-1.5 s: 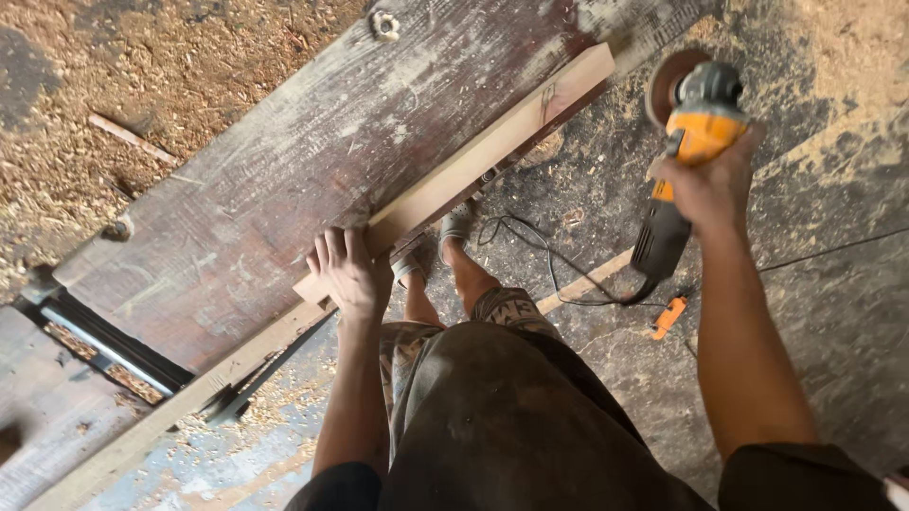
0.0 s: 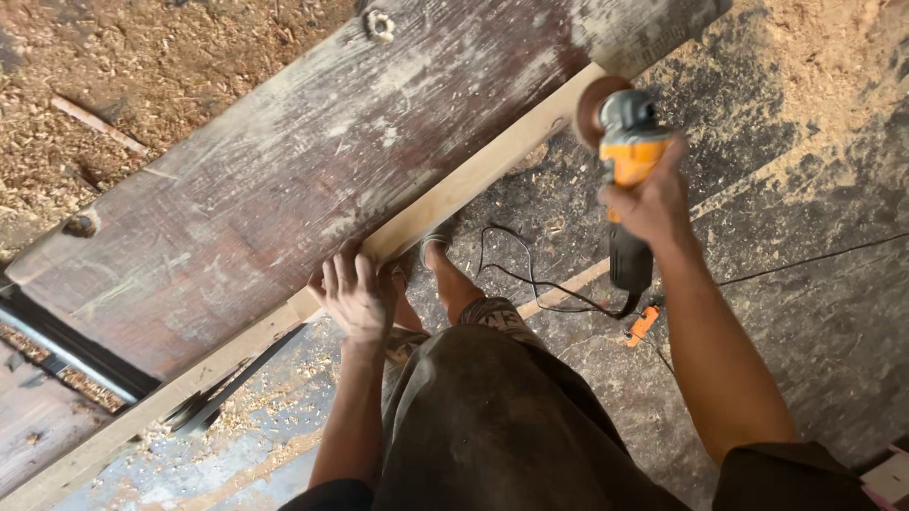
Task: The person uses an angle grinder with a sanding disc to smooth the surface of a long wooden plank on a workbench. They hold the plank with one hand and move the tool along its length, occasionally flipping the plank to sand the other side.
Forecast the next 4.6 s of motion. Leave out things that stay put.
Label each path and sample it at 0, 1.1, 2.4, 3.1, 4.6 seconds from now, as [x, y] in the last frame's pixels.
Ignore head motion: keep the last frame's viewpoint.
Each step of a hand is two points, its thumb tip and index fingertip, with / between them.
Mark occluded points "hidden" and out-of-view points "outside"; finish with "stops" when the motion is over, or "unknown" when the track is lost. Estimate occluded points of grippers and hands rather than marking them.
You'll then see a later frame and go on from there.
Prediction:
orange and black angle grinder: [629, 173] [573, 230] [678, 171] [555, 239] [666, 186]
long pale wooden plank: [457, 189] [440, 159] [448, 193] [430, 162] [421, 182]
left hand: [371, 250]/[369, 257] [357, 238]/[349, 216] [394, 250]/[358, 211] [357, 230]/[346, 217] [408, 224]/[353, 192]
right hand: [608, 185]/[663, 127] [549, 248]/[597, 184] [648, 155]/[719, 115] [537, 258]/[576, 201] [643, 191]/[699, 150]

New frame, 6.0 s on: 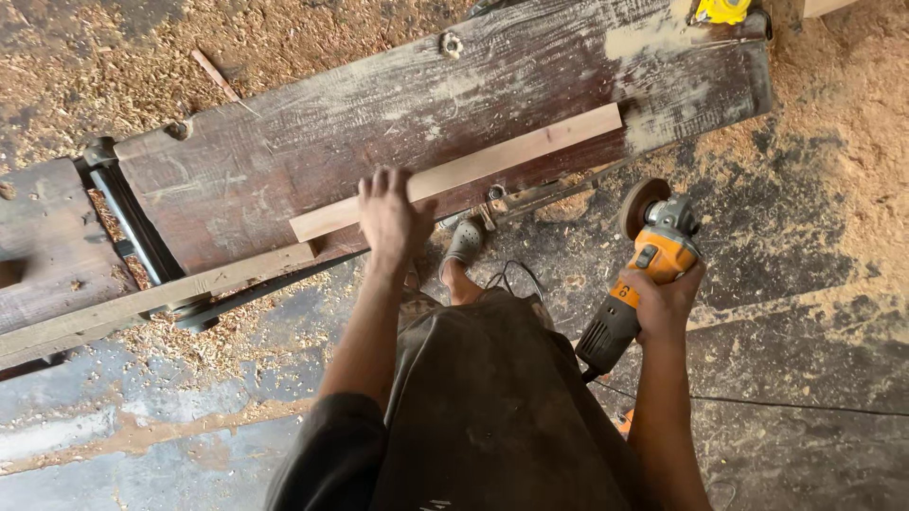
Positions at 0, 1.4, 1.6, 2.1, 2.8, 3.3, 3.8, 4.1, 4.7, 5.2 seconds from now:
orange and black angle grinder: [649, 270] [586, 263] [573, 261] [555, 252] [680, 254] [628, 246] [537, 251] [606, 239] [667, 257] [616, 247]
long pale wooden plank: [457, 172] [472, 202] [470, 205] [466, 208] [465, 191] [465, 194] [464, 199] [459, 201] [461, 191] [470, 203]
left hand: [434, 200]/[404, 170] [464, 231]/[445, 180] [466, 235]/[438, 196] [445, 231]/[434, 196] [442, 223]/[428, 190] [457, 211]/[432, 186] [448, 218]/[443, 181] [445, 222]/[441, 184] [444, 208]/[430, 187] [436, 236]/[423, 197]
right hand: [630, 270]/[676, 247] [559, 273]/[621, 230] [552, 273]/[604, 226] [544, 265]/[589, 208] [654, 250]/[725, 226] [600, 255]/[665, 219] [533, 268]/[574, 210] [591, 248]/[638, 200] [643, 254]/[717, 230] [590, 256]/[651, 214]

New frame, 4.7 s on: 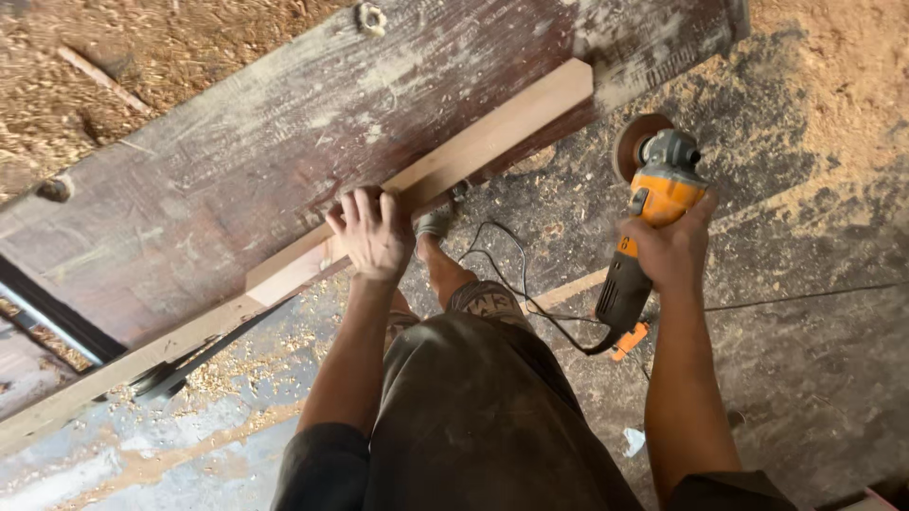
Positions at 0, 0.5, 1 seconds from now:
orange and black angle grinder: [653, 216] [603, 222] [515, 247]
left hand: [408, 202]/[388, 183] [406, 235]/[383, 197] [405, 225]/[385, 188]
right hand: [629, 218]/[703, 179] [576, 236]/[636, 181] [505, 261]/[538, 202]

